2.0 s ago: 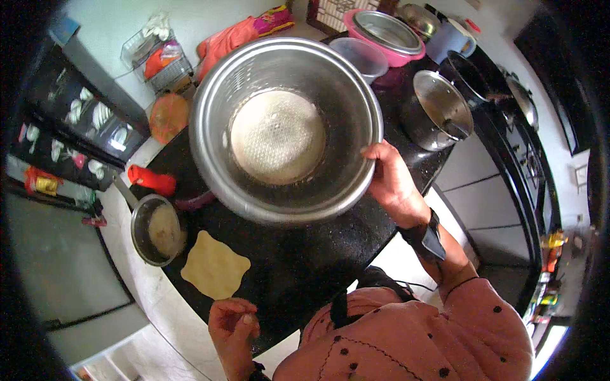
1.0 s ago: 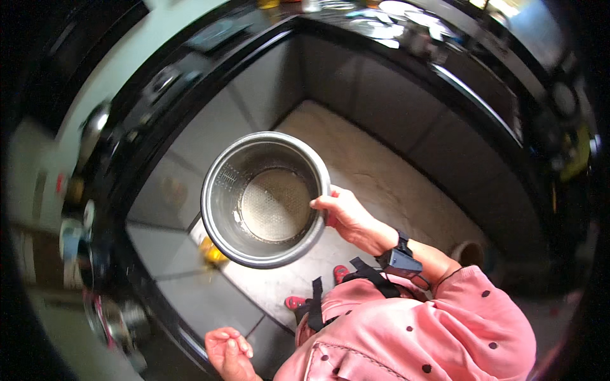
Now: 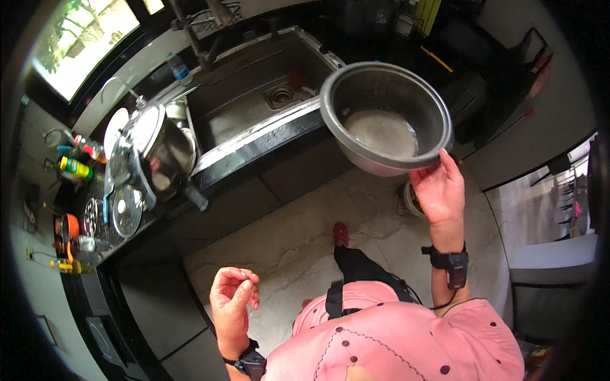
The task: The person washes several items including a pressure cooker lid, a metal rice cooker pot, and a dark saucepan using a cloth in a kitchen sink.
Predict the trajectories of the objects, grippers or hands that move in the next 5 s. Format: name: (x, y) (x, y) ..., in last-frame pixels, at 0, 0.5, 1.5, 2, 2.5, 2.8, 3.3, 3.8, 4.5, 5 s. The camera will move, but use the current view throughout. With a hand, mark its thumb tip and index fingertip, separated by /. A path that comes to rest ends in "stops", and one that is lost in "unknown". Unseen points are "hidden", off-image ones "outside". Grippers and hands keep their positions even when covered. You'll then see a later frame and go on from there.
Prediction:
metal rice cooker pot: (385, 119) (270, 53) (257, 82) (262, 75) (258, 105) (254, 99) (253, 79) (251, 72) (246, 74) (246, 75)
small grey dishcloth: (307, 92) (307, 92) (307, 92) hidden hidden hidden (259, 99) (254, 87) (246, 65) (246, 69)
left hand: (250, 281)/(243, 277) (225, 140)/(222, 140) (215, 64)/(207, 61) (220, 75)/(212, 56) (240, 119)/(235, 122) (227, 105)/(225, 105) (227, 88)/(224, 88) (228, 83)/(224, 82) (236, 85)/(234, 81) (231, 80)/(223, 80)
right hand: (443, 148)/(432, 139) (313, 57)/(306, 60) (280, 87)/(289, 93) (291, 89)/(294, 85) (302, 108)/(303, 102) (304, 110)/(304, 112) (269, 103)/(268, 103) (258, 96)/(255, 95) (257, 66)/(251, 60) (257, 65)/(255, 61)

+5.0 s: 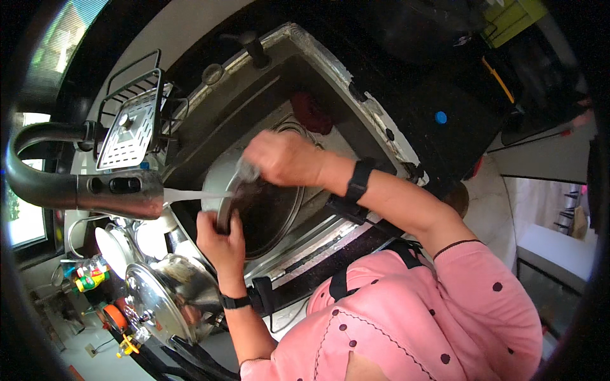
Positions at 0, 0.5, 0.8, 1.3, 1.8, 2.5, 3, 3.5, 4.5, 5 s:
metal rice cooker pot: (253, 196) (254, 198) (251, 197) (251, 199) (261, 189) (268, 176) (270, 165) (269, 168) (268, 176) (257, 180)
small grey dishcloth: (246, 170) (239, 185) (270, 133) (263, 135) (269, 168) hidden hidden hidden (316, 151) (325, 174)
left hand: (233, 212)/(223, 221) (238, 212)/(228, 221) (227, 228)/(219, 240) (227, 232)/(220, 239) (229, 227)/(221, 230) (241, 213)/(232, 217) (241, 204)/(235, 210) (249, 206)/(242, 212) (254, 226)/(236, 215) (215, 220)/(226, 202)
right hand: (264, 168)/(256, 161) (252, 170)/(244, 165) (267, 145)/(262, 131) (267, 147)/(264, 131) (283, 190)/(273, 183) (294, 206)/(292, 202) (286, 199)/(284, 194) (282, 181)/(277, 174) (310, 168)/(304, 162) (326, 182)/(326, 170)

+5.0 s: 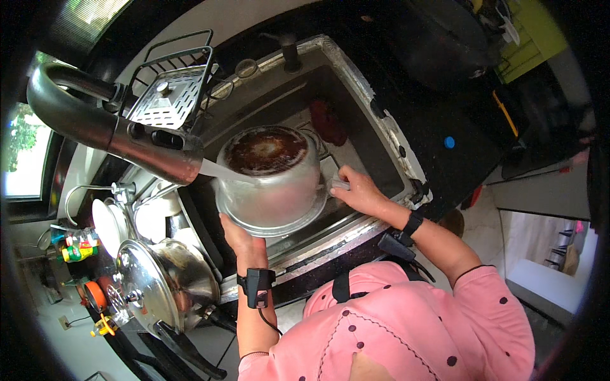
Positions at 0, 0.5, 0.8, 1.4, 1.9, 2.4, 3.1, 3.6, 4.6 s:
metal rice cooker pot: (270, 179) (275, 177) (276, 189) (272, 180) (261, 184) (264, 187) (282, 182) stops
small grey dishcloth: (336, 182) (301, 150) (277, 129) (336, 194) (326, 208) (332, 211) (289, 167) (300, 181) (266, 187)
left hand: (223, 211)/(236, 196) (241, 197)/(247, 196) (236, 216)/(239, 211) (277, 211)/(258, 203) (274, 235)/(275, 225) (240, 226)/(230, 221) (254, 225)/(243, 217) (253, 217)/(243, 212) (256, 207)/(250, 206)
right hand: (337, 189)/(338, 178) (282, 212)/(274, 193) (284, 133)/(279, 141) (333, 165)/(321, 176) (311, 190)/(308, 181) (317, 190)/(319, 182) (305, 212)/(297, 207) (313, 195)/(309, 192) (276, 190)/(265, 178)

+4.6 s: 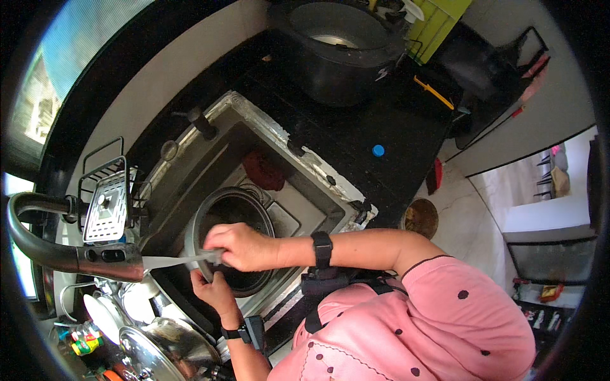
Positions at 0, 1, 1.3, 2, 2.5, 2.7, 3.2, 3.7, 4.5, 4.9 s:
metal rice cooker pot: (230, 242) (215, 257) (228, 258) (229, 259) (228, 262) (225, 262) (212, 274) (221, 268) (227, 262) (229, 262)
small grey dishcloth: (213, 257) (283, 179) (339, 130) (305, 111) (277, 97) (231, 210) (238, 247) (286, 133) (335, 75) (423, 59)
left hand: (216, 273)/(211, 275) (213, 290)/(207, 293) (214, 289)/(207, 288) (221, 290)/(215, 290) (218, 292)/(212, 291) (208, 294)/(199, 290) (199, 304)/(191, 300) (205, 297)/(198, 293) (210, 289)/(200, 282) (213, 285)/(204, 282)
right hand: (223, 257)/(210, 250) (300, 179)/(297, 177) (354, 118)/(345, 112) (368, 63)/(367, 55) (290, 99)/(276, 93) (237, 200)/(227, 199) (244, 244)/(241, 240) (287, 105)/(286, 104) (372, 56)/(370, 55) (428, 50)/(424, 48)

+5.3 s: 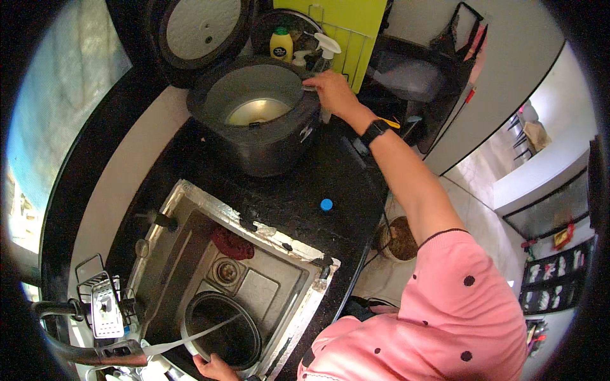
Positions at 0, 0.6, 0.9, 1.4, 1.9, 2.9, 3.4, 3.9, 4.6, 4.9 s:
metal rice cooker pot: (221, 331) (220, 331) (212, 334) (215, 327) (218, 321) (213, 329) (220, 315) (228, 316) (208, 337) (217, 338)
small grey dishcloth: (321, 103) (302, 142) (293, 162) (298, 177) (303, 190) stops
left hand: (213, 355)/(204, 352) (215, 357)/(206, 353) (217, 353)/(214, 355) (232, 348)/(232, 351) (212, 348)/(205, 347) (213, 324)/(219, 338) (201, 340)/(177, 343) (218, 346)/(223, 348) (229, 348)/(229, 351) (239, 348)/(239, 351)
right hand: (315, 87)/(304, 86) (294, 111)/(287, 109) (306, 134)/(298, 133) (279, 209)/(271, 204) (195, 328)/(193, 326) (213, 300)/(197, 291) (227, 288)/(225, 282) (254, 288)/(263, 287) (191, 282)/(191, 278) (168, 296)/(163, 289)

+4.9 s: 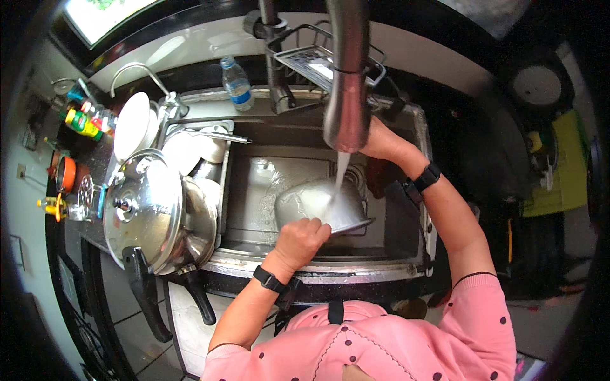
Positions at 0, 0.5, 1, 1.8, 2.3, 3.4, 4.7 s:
metal rice cooker pot: (321, 208) (281, 207) (317, 211) (333, 259) outside outside (136, 345)
left hand: (320, 235)/(319, 236) (295, 236)/(290, 241) (319, 254)/(310, 259) (333, 309)/(329, 315) outside outside outside/(191, 380)
right hand: (344, 138)/(343, 130) (343, 121)/(342, 109) (373, 202)/(366, 206) (373, 217)/(366, 208) (287, 351)/(280, 347) outside (163, 368)/(162, 361)

